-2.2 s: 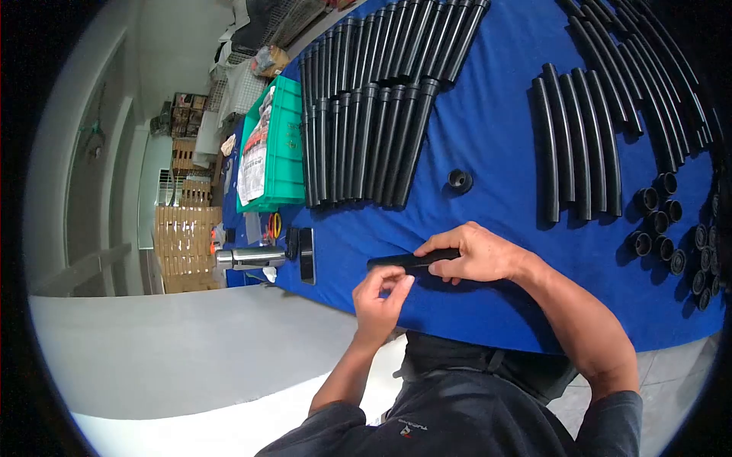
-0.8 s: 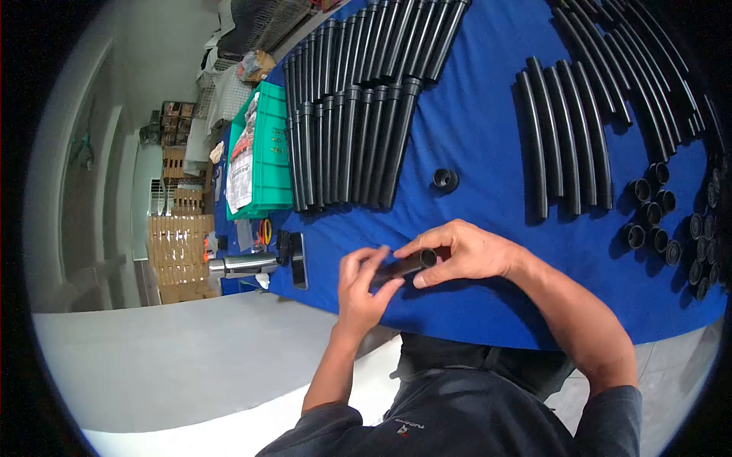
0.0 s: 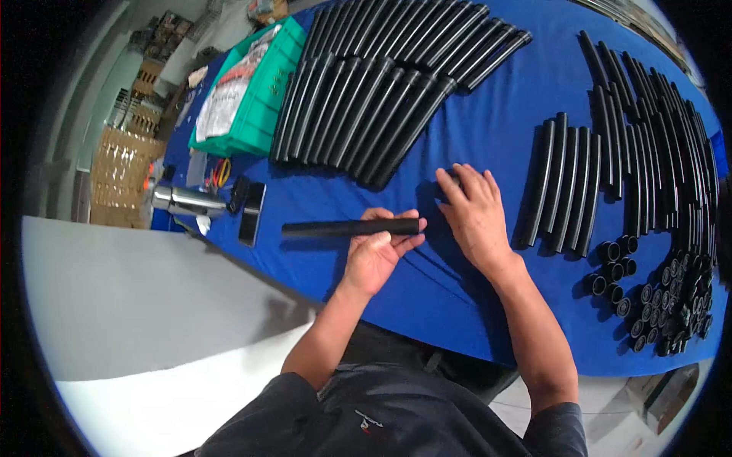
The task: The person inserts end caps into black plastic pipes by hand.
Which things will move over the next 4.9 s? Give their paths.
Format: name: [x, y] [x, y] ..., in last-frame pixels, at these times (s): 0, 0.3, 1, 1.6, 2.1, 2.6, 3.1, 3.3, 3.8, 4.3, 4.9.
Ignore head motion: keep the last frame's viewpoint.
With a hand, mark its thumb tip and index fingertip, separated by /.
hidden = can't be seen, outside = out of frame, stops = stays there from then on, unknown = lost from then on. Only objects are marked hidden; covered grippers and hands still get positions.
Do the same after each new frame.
black plastic pipe: [351, 228] [350, 227] [352, 216] [345, 219] [343, 214] [364, 220] [362, 222] [363, 222] [367, 223] stops
black end cap: [453, 184] [450, 184] [438, 213] [425, 219] [423, 222] [438, 228] [436, 233] [436, 230] [442, 228] [432, 228] [428, 239]
left hand: [386, 236]/[389, 214] [386, 236]/[389, 216] [382, 216]/[383, 198] [387, 223]/[389, 206] [391, 223]/[394, 208] [352, 223]/[360, 201] [353, 223]/[360, 208] [355, 224]/[361, 207] [362, 231]/[356, 211] [362, 226]/[361, 207] [358, 226]/[360, 210]
right hand: [448, 207]/[444, 172] [446, 206]/[442, 173] [433, 229]/[432, 202] [420, 235]/[417, 207] [419, 237]/[414, 210] [421, 241]/[426, 220] [418, 244]/[423, 220] [419, 243]/[424, 219] [418, 240]/[421, 223] [418, 242]/[420, 220] [418, 253]/[422, 233]

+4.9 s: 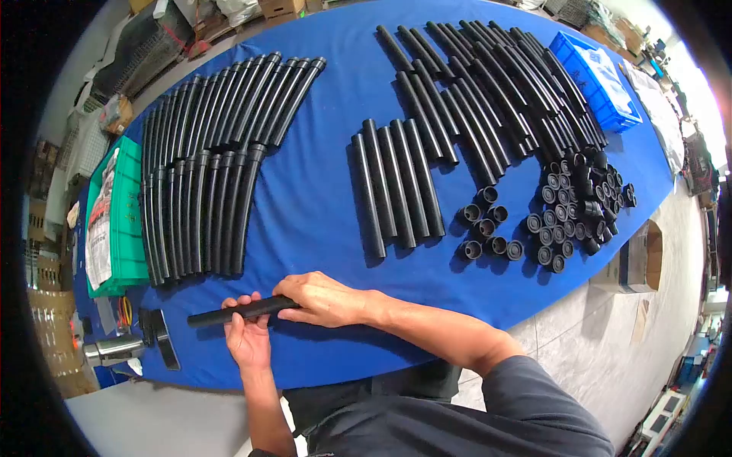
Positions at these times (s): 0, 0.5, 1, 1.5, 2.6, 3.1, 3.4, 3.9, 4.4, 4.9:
left hand: [235, 316]/[231, 301] [234, 314]/[231, 297] [233, 312]/[234, 295] [231, 316]/[233, 297] [232, 318]/[231, 297] [227, 313]/[231, 294] [221, 306]/[228, 287] stops
right hand: [288, 316]/[283, 298] [282, 318]/[278, 297] [289, 319]/[291, 304] [285, 324]/[286, 307] [289, 327]/[288, 314] [283, 314]/[282, 295] [278, 301]/[274, 283] [279, 316]/[278, 296] [280, 310]/[279, 290] [282, 315]/[283, 299]

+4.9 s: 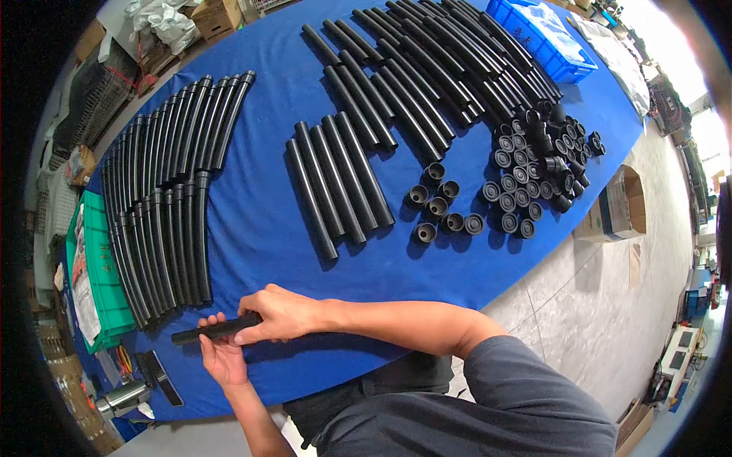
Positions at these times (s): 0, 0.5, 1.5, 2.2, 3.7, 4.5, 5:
right hand: [251, 334]/[250, 318] [250, 329]/[246, 314] [250, 331]/[247, 315] [251, 333]/[246, 316] [238, 337]/[237, 310] [248, 335]/[249, 321] [245, 333]/[248, 321]

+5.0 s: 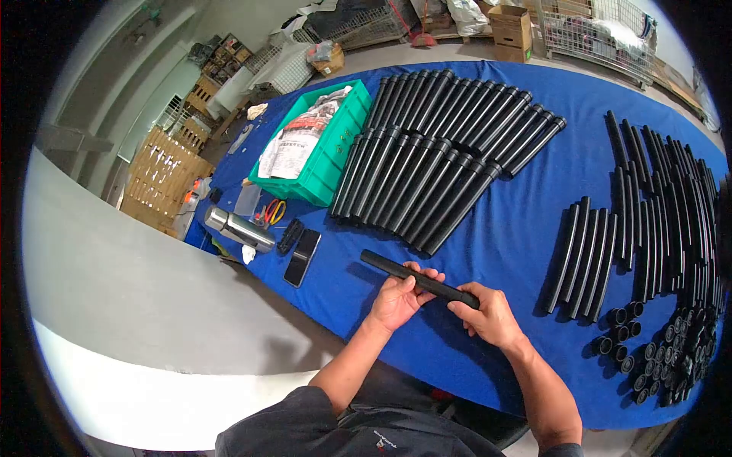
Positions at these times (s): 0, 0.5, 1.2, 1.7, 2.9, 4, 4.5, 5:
black plastic pipe: [416, 278] [414, 278] [419, 279] [431, 278] [430, 189] hidden hidden hidden
black end cap: [470, 300] [469, 300] [471, 300] [485, 291] [459, 151] hidden hidden hidden
steel thermos flask: [245, 232] [245, 232] [245, 232] [245, 232] [245, 232] [244, 232] [219, 269] [292, 337]
steel thermos lid cup: [216, 218] [216, 218] [216, 218] [216, 218] [216, 218] [218, 216] [194, 257] [259, 358]
left hand: [411, 278]/[417, 267] [410, 279]/[415, 268] [411, 278]/[416, 268] [428, 310]/[429, 288] [442, 190]/[432, 177] [247, 220]/[225, 232] [223, 263]/[210, 261] [309, 360]/[284, 343]
right hand: [452, 305]/[456, 298] [452, 304]/[457, 296] [454, 310]/[458, 295] [471, 301]/[471, 281] [474, 285]/[490, 252] [479, 281]/[483, 261] [446, 277]/[458, 254] [261, 376]/[258, 338]

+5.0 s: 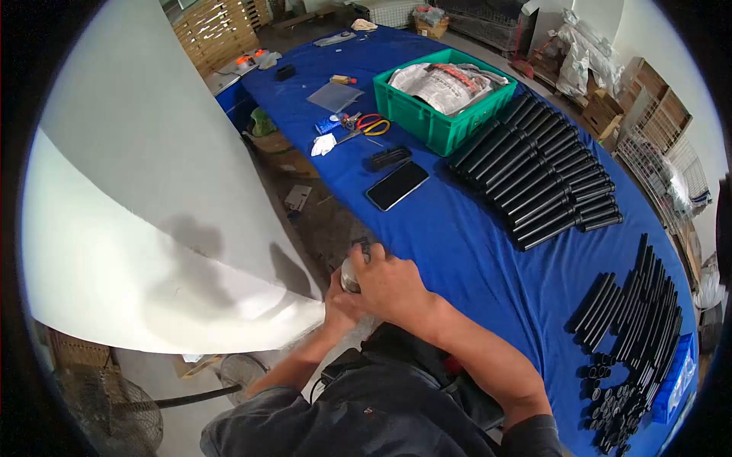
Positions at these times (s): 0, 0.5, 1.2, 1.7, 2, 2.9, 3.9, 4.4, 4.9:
steel thermos flask: [359, 260] [354, 285] [351, 289] [343, 270] [327, 256] [323, 249] [312, 193] [348, 123] [355, 119]
steel thermos lid cup: [352, 274] [354, 275] [357, 252] [388, 281] [383, 282] [374, 278] [385, 253] [412, 244] [415, 233]
left hand: [373, 293]/[347, 263] [371, 306]/[353, 271] [367, 308]/[353, 274] [340, 291]/[341, 248] [327, 279]/[345, 242] [323, 272]/[343, 238] [324, 201]/[308, 174] [361, 120]/[340, 110] [378, 150]/[349, 123]
right hand: [343, 297]/[361, 248] [352, 288]/[349, 257] [363, 283]/[359, 244] [384, 303]/[394, 270] [376, 301]/[388, 269] [370, 300]/[382, 265] [381, 278]/[394, 242] [403, 269]/[421, 235] [408, 256]/[426, 223]

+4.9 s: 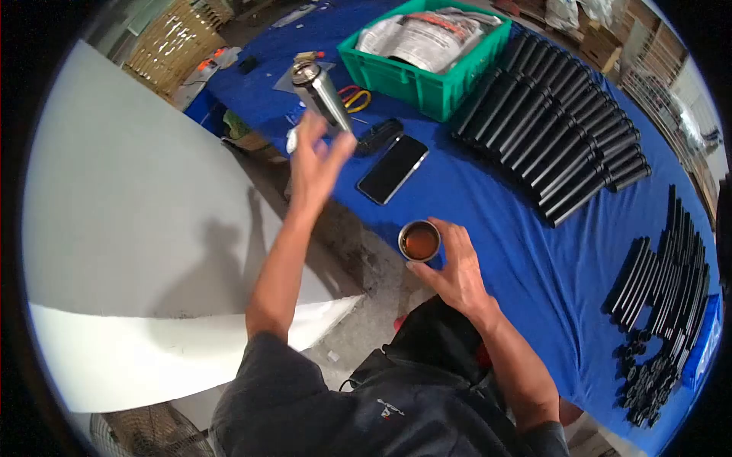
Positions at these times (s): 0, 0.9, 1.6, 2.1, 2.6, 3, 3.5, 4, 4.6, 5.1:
steel thermos lid cup: [420, 241] [335, 169] [358, 163] [372, 172] stops
black plastic pipe: [623, 275] [623, 275] [623, 275] [623, 275] [613, 259] [590, 255] [585, 261] [572, 269] [593, 277] [593, 277]
black end cap: hidden hidden [636, 333] [636, 333] [636, 333] [636, 333] [636, 333] [635, 335] [598, 291] [602, 291]
left hand: [353, 141]/[312, 112] [350, 176]/[315, 144] [359, 176]/[343, 164] [616, 255]/[613, 254] [626, 269]/[625, 247] [590, 274]/[602, 250] [623, 295]/[623, 288] [636, 339]/[644, 332] [608, 291]/[595, 289] [567, 307]/[549, 329]
right hand: [417, 264]/[432, 221] [440, 309]/[463, 260] [554, 316]/[570, 317] [571, 323]/[573, 326] [575, 321]/[576, 326] [610, 291]/[614, 286] [590, 284]/[601, 268] [585, 287]/[602, 268] [602, 300]/[627, 278] [601, 300]/[616, 278]

